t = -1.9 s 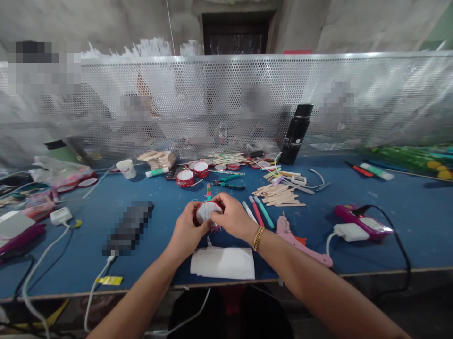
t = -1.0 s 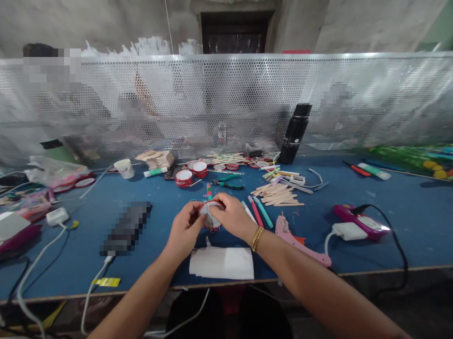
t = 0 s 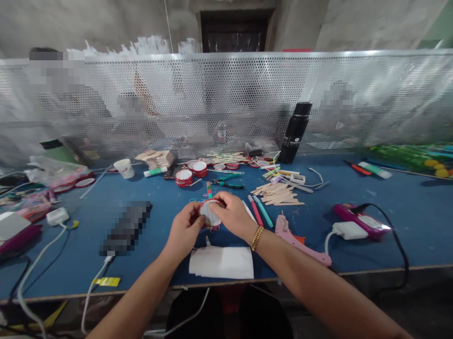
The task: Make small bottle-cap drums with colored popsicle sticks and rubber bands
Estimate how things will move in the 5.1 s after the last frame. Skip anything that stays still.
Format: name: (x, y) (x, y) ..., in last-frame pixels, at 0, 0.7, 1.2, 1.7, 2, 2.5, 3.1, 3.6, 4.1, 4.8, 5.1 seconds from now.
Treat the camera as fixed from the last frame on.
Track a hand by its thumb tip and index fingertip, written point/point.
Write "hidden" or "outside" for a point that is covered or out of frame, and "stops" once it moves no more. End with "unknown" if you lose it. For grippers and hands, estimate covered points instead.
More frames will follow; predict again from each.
red bottle-cap drum with striped stick handle: (210, 214) (211, 215) (210, 210) (210, 212) (210, 213) (209, 214) (204, 217) (202, 221) (201, 229) stops
right hand: (211, 203)/(211, 206) (212, 204)/(213, 206) (216, 192)/(213, 198) (216, 193)/(211, 200) (218, 191)/(212, 199) (214, 197)/(217, 206) (234, 172)/(231, 176) (275, 164)/(273, 166) (289, 167)/(284, 170) (195, 187)/(195, 180) (197, 186)/(196, 179)

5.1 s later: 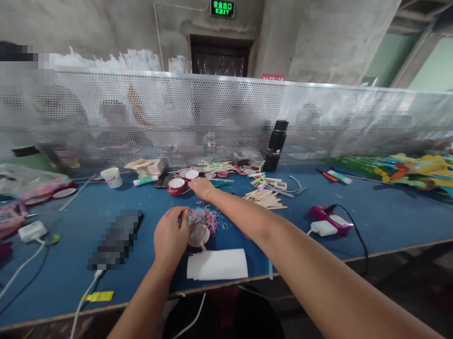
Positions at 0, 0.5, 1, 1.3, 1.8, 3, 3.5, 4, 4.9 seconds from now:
thin wooden stick: (187, 191) (193, 193) (197, 207) (200, 206) (208, 185) (218, 190) (204, 186) (209, 193) (208, 197)
green-handled cutting pliers: (221, 185) (221, 185) (221, 185) (221, 185) (215, 190) (236, 187) (232, 205) (224, 207) (219, 208)
left hand: (186, 211)/(190, 213) (186, 211)/(188, 205) (194, 213)/(196, 217) (198, 213)/(198, 217) (205, 193)/(206, 201) (222, 197)/(219, 205) (204, 193)/(202, 196) (207, 198)/(205, 203) (205, 201)/(202, 208)
right hand: (190, 195)/(190, 188) (195, 194)/(194, 188) (226, 180)/(221, 180) (246, 187)/(246, 184) (216, 196)/(217, 190) (227, 186)/(224, 189) (229, 220)/(223, 201) (223, 220)/(217, 203) (219, 220)/(211, 211)

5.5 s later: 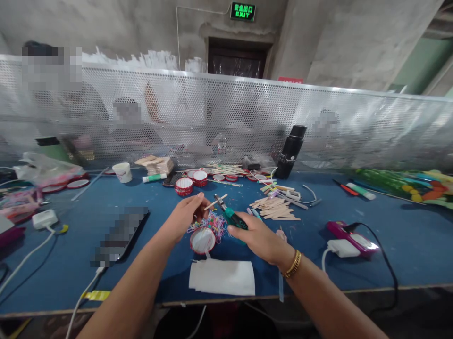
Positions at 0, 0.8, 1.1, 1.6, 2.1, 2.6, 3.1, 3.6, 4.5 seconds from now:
thin wooden stick: (216, 202) (218, 200) (217, 199) (216, 197) (216, 197) (218, 199) (220, 204) (219, 205) (221, 217)
green-handled cutting pliers: (231, 216) (230, 216) (228, 215) (226, 214) (226, 215) (225, 217) (230, 189) (231, 204) (241, 197)
left hand: (209, 192)/(211, 210) (214, 207)/(211, 213) (210, 203)/(211, 210) (208, 202)/(209, 210) (205, 202)/(207, 211) (208, 202)/(207, 212) (212, 206)/(214, 211) (210, 207)/(214, 212) (225, 219)/(217, 231)
right hand: (227, 226)/(222, 223) (225, 229)/(222, 222) (222, 227)/(224, 225) (222, 227)/(225, 224) (222, 229)/(220, 224) (222, 229)/(217, 223) (228, 196)/(232, 190) (223, 196)/(223, 200) (222, 217)/(228, 231)

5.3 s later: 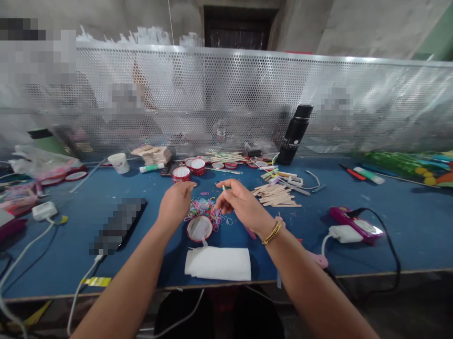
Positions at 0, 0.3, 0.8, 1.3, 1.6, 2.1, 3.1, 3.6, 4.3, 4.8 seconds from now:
thin wooden stick: (224, 188) (222, 184) (218, 187) (214, 194) (214, 195) (215, 192) (214, 189) (224, 198) (225, 212) (224, 216)
pink hot glue gun: (280, 224) (280, 224) (280, 224) (280, 224) (280, 224) (280, 224) (287, 234) (280, 197) (257, 193) (252, 193)
left hand: (193, 187)/(199, 187) (192, 190)/(198, 188) (211, 189)/(212, 185) (216, 194)/(214, 191) (215, 195)/(213, 192) (215, 193)/(215, 194) (216, 187)/(209, 192) (223, 200)/(215, 201) (226, 219)/(233, 206) (227, 226)/(232, 212)
right hand: (221, 190)/(217, 189) (223, 185)/(216, 190) (219, 192)/(216, 190) (216, 193)/(215, 195) (215, 194)/(213, 196) (215, 194)/(214, 195) (311, 248)/(296, 233) (250, 199)/(253, 204) (229, 203)/(240, 204) (228, 206)/(236, 205)

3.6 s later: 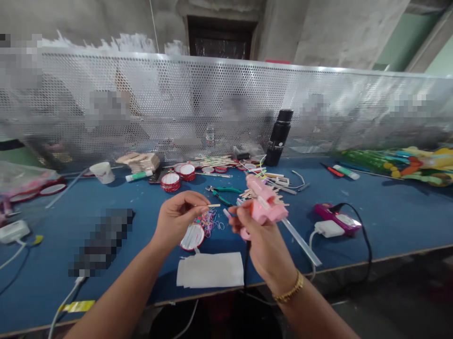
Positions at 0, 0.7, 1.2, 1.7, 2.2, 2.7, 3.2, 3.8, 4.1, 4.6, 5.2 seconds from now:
thin wooden stick: (213, 205) (215, 220) (214, 224) (205, 210) (205, 215) (203, 216) stops
pink hot glue gun: (264, 202) (242, 199) (238, 200) (257, 239) (258, 249) (253, 245) stops
left hand: (212, 207)/(204, 209) (216, 227)/(222, 212) (217, 234)/(222, 219) (201, 216)/(209, 209) (204, 221)/(209, 214) (201, 224)/(208, 216) stops
right hand: (238, 205)/(242, 209) (218, 211)/(229, 210) (216, 214)/(225, 211) (252, 261)/(238, 240) (264, 271)/(237, 261) (260, 263)/(239, 268) (260, 258)/(246, 279) (261, 257)/(246, 276) (262, 259)/(249, 282) (260, 268)/(247, 291) (260, 262)/(241, 275)

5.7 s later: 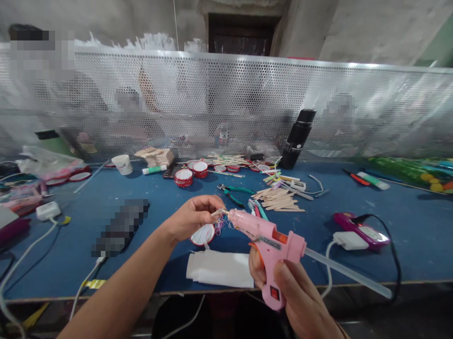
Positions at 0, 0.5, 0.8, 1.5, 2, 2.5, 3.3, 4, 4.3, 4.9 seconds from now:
red bottle-cap drum with striped stick handle: (202, 234) (202, 234) (202, 234) (202, 234) (202, 234) (199, 236) (233, 231) (224, 233) stops
thin wooden stick: (217, 213) (216, 210) (216, 206) (207, 193) (205, 197) (203, 198) (208, 196) (210, 203) stops
pink hot glue gun: (272, 242) (272, 240) (290, 246) (298, 237) (288, 240) stops
left hand: (216, 218)/(223, 212) (213, 216)/(222, 210) (212, 212)/(220, 205) (201, 196)/(211, 195) (199, 200)/(211, 200) (198, 202)/(210, 198) (204, 201)/(213, 197) (208, 207)/(215, 203) stops
right hand: (273, 258)/(259, 278) (276, 260)/(261, 277) (294, 267)/(264, 258) (311, 243)/(304, 233) (287, 237)/(287, 225) (206, 229)/(215, 227) (247, 218)/(242, 220) (239, 221)/(233, 223) stops

